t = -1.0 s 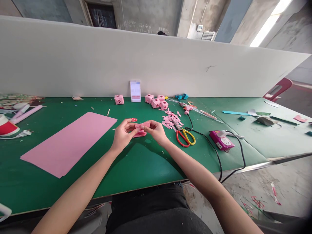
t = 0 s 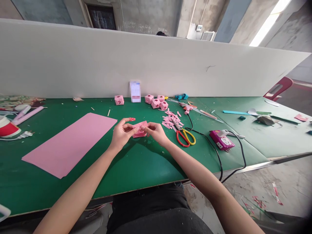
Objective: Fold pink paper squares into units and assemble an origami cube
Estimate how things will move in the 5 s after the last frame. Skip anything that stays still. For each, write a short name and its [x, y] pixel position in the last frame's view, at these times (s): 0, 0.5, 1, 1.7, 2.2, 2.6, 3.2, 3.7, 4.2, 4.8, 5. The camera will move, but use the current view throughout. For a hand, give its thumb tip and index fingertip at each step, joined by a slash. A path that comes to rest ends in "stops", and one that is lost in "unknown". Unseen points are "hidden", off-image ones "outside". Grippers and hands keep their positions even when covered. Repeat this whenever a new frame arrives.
small folded pink paper square: [140, 126] [139, 127] [139, 129] [137, 130] [147, 119] [138, 127] [143, 123] [137, 128] [148, 120] [141, 127] [140, 127]
left hand: [140, 128]/[135, 121] [141, 129]/[135, 120] [141, 130]/[137, 123] [140, 131]/[137, 122] [131, 125]/[125, 118] [140, 131]/[138, 132] [134, 130]/[133, 129] [138, 132]/[135, 132] [133, 126]/[130, 127] [138, 124]/[138, 124] [139, 125]/[137, 124]
right hand: [141, 127]/[142, 130] [140, 128]/[142, 132] [143, 131]/[144, 131] [138, 129]/[142, 134] [148, 120]/[151, 126] [139, 128]/[143, 132] [144, 124]/[147, 129] [138, 128]/[142, 133] [148, 121]/[150, 126] [141, 128]/[139, 128] [141, 127]/[140, 127]

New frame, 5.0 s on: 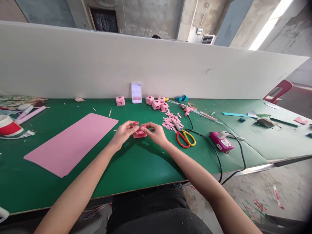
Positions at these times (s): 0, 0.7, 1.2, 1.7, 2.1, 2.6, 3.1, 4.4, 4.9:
small folded pink paper square: [141, 128] [138, 130] [138, 131] [139, 133] [137, 131] [137, 132] [136, 132] [133, 128] [134, 129]
right hand: [141, 128]/[140, 127] [142, 128]/[141, 127] [142, 127]/[139, 129] [141, 131]/[141, 131] [142, 128]/[141, 133] [142, 129]/[140, 135] [141, 130]/[141, 135] [139, 129]/[140, 128] unknown

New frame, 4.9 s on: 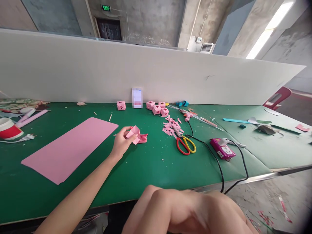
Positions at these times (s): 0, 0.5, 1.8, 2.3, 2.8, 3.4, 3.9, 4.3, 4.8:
left hand: [138, 134]/[133, 129] [138, 134]/[134, 128] [138, 134]/[136, 130] [140, 135]/[139, 134] [140, 136]/[139, 132] [140, 137]/[140, 134] [138, 136]/[138, 132] [139, 135]/[137, 131] [138, 134]/[135, 129]

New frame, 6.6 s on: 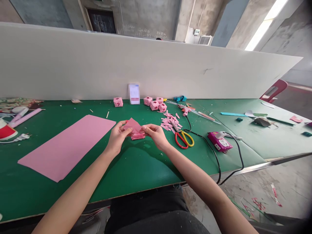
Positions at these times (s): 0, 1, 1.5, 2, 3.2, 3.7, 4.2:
right hand: [142, 127]/[141, 129] [136, 132]/[136, 131] [141, 130]/[145, 135] [140, 132]/[141, 135] [138, 131]/[143, 135] [139, 132]/[144, 135] [139, 130]/[141, 131]

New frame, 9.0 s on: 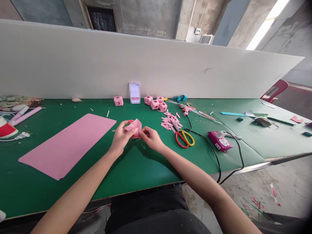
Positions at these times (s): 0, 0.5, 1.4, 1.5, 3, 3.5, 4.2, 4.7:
small folded pink paper square: [134, 126] [132, 127] [133, 127] [133, 127] [136, 126] [136, 127] [139, 128] [140, 128]
right hand: [138, 131]/[141, 136] [136, 132]/[138, 137] [137, 133]/[141, 135] [137, 133]/[141, 135] [148, 121]/[145, 128] [141, 128]/[142, 127] [141, 133]/[144, 134] [141, 132]/[146, 134]

